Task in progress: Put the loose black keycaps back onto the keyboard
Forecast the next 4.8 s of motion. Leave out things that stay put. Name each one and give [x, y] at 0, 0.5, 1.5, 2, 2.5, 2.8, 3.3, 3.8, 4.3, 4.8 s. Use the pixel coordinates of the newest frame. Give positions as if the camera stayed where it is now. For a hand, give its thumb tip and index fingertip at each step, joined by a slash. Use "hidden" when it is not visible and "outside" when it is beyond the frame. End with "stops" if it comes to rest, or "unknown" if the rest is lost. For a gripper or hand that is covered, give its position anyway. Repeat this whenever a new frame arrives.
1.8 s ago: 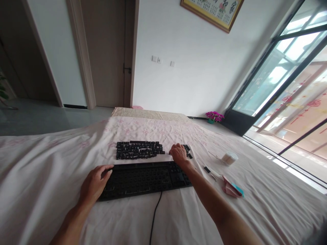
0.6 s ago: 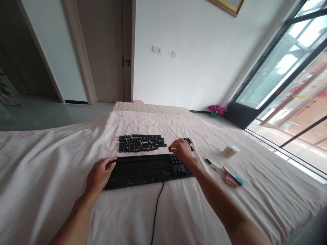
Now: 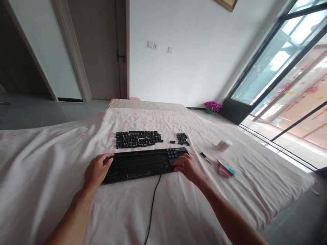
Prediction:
black keycap: [171, 142] [171, 142] [171, 142] [171, 142] [171, 142] [171, 142] [172, 141] [171, 146] [177, 166] [177, 167]
right hand: [175, 167]/[173, 166] [175, 167]/[173, 167] [174, 168]/[173, 170] [175, 172]/[172, 167] [178, 156]/[174, 155] [176, 141]/[174, 142] [173, 142]/[172, 142] [173, 146]/[171, 145] [180, 167]/[177, 167] [180, 167]/[177, 167]

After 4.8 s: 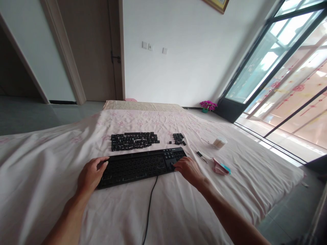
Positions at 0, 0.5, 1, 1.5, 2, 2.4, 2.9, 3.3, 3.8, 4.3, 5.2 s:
black keycap: [170, 142] [170, 142] [170, 142] [170, 142] [170, 142] [170, 142] [170, 141] [170, 142] [171, 143] [177, 165] [177, 167]
right hand: [176, 167]/[173, 167] [176, 166]/[176, 171] [176, 168]/[175, 172] [178, 173]/[172, 169] [181, 150]/[176, 148] [172, 142]/[171, 142] [171, 141]/[171, 140] [172, 143]/[172, 142] [172, 144]/[171, 144] [179, 166]/[178, 168] [183, 173]/[176, 166]

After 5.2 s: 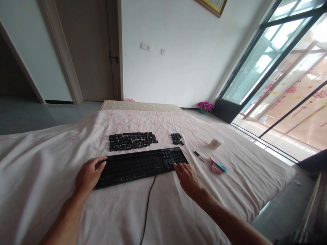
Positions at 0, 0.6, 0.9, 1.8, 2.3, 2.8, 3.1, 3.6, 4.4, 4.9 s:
black keycap: hidden hidden hidden hidden hidden [173, 134] [172, 134] [171, 135] [164, 153] [165, 153]
left hand: [104, 162]/[105, 158] [104, 162]/[106, 158] [103, 162]/[106, 158] [89, 162]/[91, 159] stops
right hand: [180, 172]/[174, 165] [182, 170]/[173, 165] [189, 164]/[184, 157] [181, 155]/[178, 152] [176, 133]/[174, 134] [174, 133]/[173, 133] [173, 133]/[172, 133] [171, 133]/[171, 133] [163, 153]/[163, 153] [163, 154]/[164, 156]

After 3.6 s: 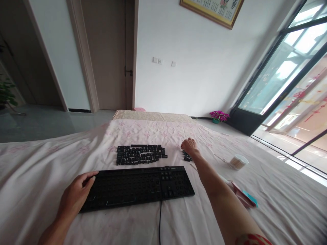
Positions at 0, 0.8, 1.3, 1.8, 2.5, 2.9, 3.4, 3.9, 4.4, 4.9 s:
black keycap: [182, 148] [174, 171] [175, 171] [175, 171] [174, 172] [174, 171] [174, 171] [174, 171] [174, 171] hidden
black keycap: hidden hidden hidden hidden hidden hidden [186, 148] [185, 148] [178, 151] [178, 172]
right hand: [182, 147]/[182, 147] [174, 173]/[173, 173] [173, 174]/[174, 176] [175, 174]/[174, 177] [183, 183]/[172, 172] [191, 154]/[186, 152] [188, 146]/[186, 147] [186, 147]/[185, 147] [179, 151]/[177, 150] [178, 172]/[178, 174]

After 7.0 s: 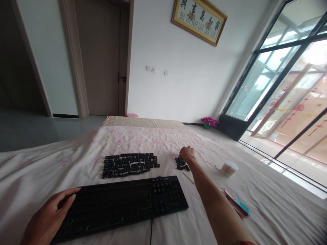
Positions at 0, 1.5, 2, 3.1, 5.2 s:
black keycap: [180, 156] [177, 173] [181, 181] [173, 180] [172, 180]
right hand: [181, 153]/[181, 153] [177, 172]/[177, 171] [183, 183]/[182, 187] [175, 184]/[175, 188] [180, 153]/[180, 153]

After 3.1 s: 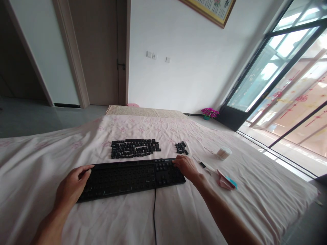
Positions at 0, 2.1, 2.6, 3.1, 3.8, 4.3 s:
black keycap: hidden [181, 142] [168, 151] [169, 150] [177, 162] [177, 162]
right hand: [175, 164]/[175, 167] [181, 140]/[180, 139] [169, 149]/[167, 149] [170, 151]/[168, 149] [179, 162]/[176, 162] [178, 163]/[176, 165]

